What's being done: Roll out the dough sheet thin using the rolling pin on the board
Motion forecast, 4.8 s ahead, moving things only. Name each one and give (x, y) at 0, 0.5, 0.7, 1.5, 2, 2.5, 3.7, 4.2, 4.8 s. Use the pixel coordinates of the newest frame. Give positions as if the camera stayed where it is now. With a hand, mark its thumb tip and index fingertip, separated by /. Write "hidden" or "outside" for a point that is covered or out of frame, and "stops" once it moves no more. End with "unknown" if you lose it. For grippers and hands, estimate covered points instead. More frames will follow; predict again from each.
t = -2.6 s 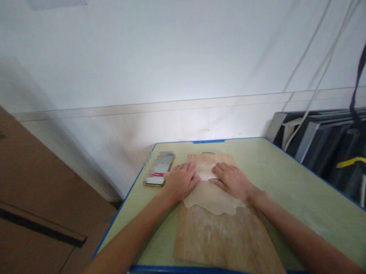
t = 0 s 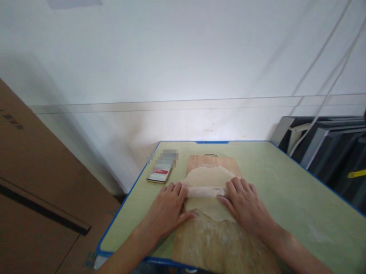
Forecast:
floured wooden rolling pin: (205, 193) (209, 206) (211, 214) (217, 204) (218, 206) (217, 222) (218, 220) (232, 206) (233, 197)
left hand: (195, 215)/(187, 195) (205, 229)/(187, 207) (204, 237)/(188, 213) (208, 182)/(202, 170) (210, 170)/(201, 158) (203, 192)/(198, 175) (197, 218)/(197, 194) (221, 188)/(216, 174) (229, 172)/(222, 161)
right hand: (221, 196)/(226, 192) (229, 217)/(229, 202) (234, 226)/(229, 209) (232, 213)/(230, 204) (232, 219)/(232, 200) (231, 241)/(231, 216) (244, 231)/(240, 222) (247, 221)/(247, 201) (247, 209)/(247, 190)

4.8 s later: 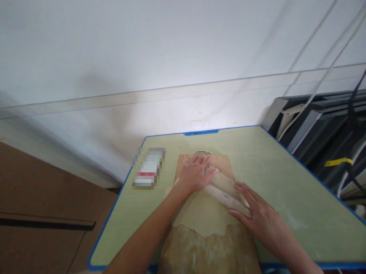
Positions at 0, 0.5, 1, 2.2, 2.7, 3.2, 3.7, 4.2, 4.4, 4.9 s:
floured wooden rolling pin: (220, 196) (222, 192) (223, 189) (203, 190) (198, 184) (193, 183) (206, 190) (198, 179) (200, 176) (198, 173)
left hand: (216, 170)/(210, 157) (220, 161)/(212, 153) (216, 156)/(210, 156) (194, 196)/(190, 178) (192, 194)/(187, 175) (188, 193)/(184, 177) (201, 212)/(198, 188) (196, 178)/(187, 165) (196, 174)/(187, 163) (193, 164)/(187, 159)
right hand: (231, 206)/(233, 186) (235, 203)/(232, 184) (234, 199)/(236, 194) (205, 167)/(200, 158) (194, 155)/(194, 148) (189, 155)/(190, 153) (214, 173)/(208, 165) (203, 161)/(201, 155) (201, 161)/(200, 153) (201, 157)/(201, 153)

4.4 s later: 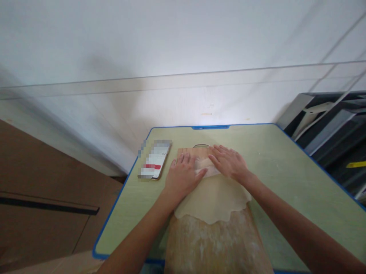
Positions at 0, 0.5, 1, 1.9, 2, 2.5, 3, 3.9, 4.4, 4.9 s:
floured wooden rolling pin: (208, 172) (206, 168) (206, 164) (204, 156) (205, 156) (207, 157) (176, 152) (183, 159) (207, 188) (206, 185)
thin dough sheet: (210, 190) (210, 190) (210, 190) (210, 190) (210, 190) (210, 190) (208, 187) (219, 200) stops
left hand: (205, 169)/(196, 158) (202, 159)/(195, 153) (198, 148)/(192, 152) (194, 140)/(192, 146) (196, 141)/(193, 146) (201, 160)/(197, 154) (165, 164)/(162, 165) (171, 171)/(168, 174) (205, 195)/(198, 189) (192, 181)/(188, 172)
right hand: (210, 156)/(209, 148) (210, 152)/(210, 148) (210, 144)/(214, 152) (207, 134)/(213, 141) (211, 132)/(212, 137) (249, 154)/(247, 156) (230, 167)/(231, 164) (244, 201)/(242, 186) (235, 181)/(230, 175) (225, 173)/(221, 164)

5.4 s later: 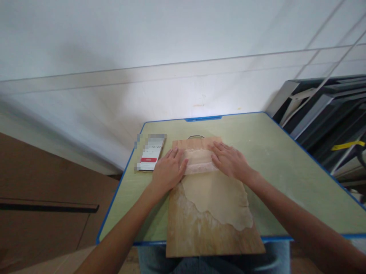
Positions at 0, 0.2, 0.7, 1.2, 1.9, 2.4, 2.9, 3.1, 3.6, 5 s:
floured wooden rolling pin: (200, 168) (199, 166) (198, 161) (198, 156) (199, 161) (198, 155) (197, 151) (197, 149) (196, 146) (208, 163)
left hand: (186, 160)/(183, 151) (186, 156)/(184, 147) (185, 147)/(183, 146) (182, 141)/(180, 145) (188, 154)/(183, 151) (186, 143)/(183, 146) (184, 136)/(180, 141) (185, 135)/(181, 140) (186, 133)/(182, 139) (197, 152)/(195, 148)
right hand: (213, 155)/(209, 147) (211, 153)/(206, 145) (210, 142)/(207, 142) (211, 135)/(210, 136) (210, 148)/(209, 149) (206, 141)/(207, 139) (205, 134)/(208, 140) (205, 132)/(208, 139) (204, 131)/(206, 137) (217, 168)/(221, 168)

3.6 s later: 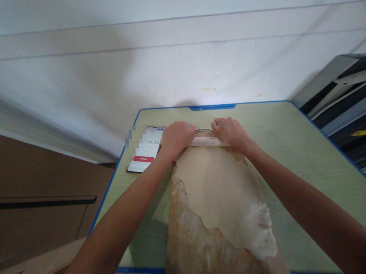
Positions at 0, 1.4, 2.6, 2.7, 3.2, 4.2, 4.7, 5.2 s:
floured wooden rolling pin: (203, 142) (220, 167) (219, 149) (219, 148) (221, 146) (212, 175) (207, 164) (203, 151)
left hand: (191, 125)/(186, 132) (206, 152)/(203, 145) (210, 120)/(203, 126) (209, 117)/(203, 124) (207, 116)/(202, 121) (203, 185)/(187, 164) (196, 161)/(188, 149) (188, 137)/(183, 139)
right hand: (214, 124)/(215, 130) (232, 174)/(236, 174) (235, 138)/(236, 136) (236, 134)/(237, 135) (242, 130)/(239, 136) (232, 165)/(228, 157) (224, 147)/(220, 140) (213, 131)/(214, 127)

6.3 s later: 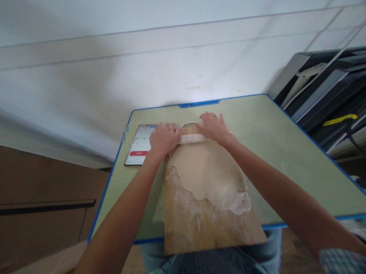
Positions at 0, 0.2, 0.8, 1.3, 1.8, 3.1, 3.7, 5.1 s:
floured wooden rolling pin: (191, 139) (192, 145) (200, 165) (205, 150) (205, 143) (202, 145) (200, 150) (213, 166)
left hand: (179, 128)/(175, 131) (181, 141)/(178, 136) (186, 169)/(182, 153) (194, 134)/(187, 126) (195, 118)/(189, 121) (196, 124)/(190, 123) (189, 130)/(186, 129) (203, 139)/(204, 131)
right hand: (198, 124)/(200, 120) (199, 135)/(200, 133) (213, 169)/(215, 160) (217, 145)/(217, 139) (220, 128)/(219, 129) (215, 142)/(214, 137) (212, 155)/(211, 146) (221, 180)/(221, 164)

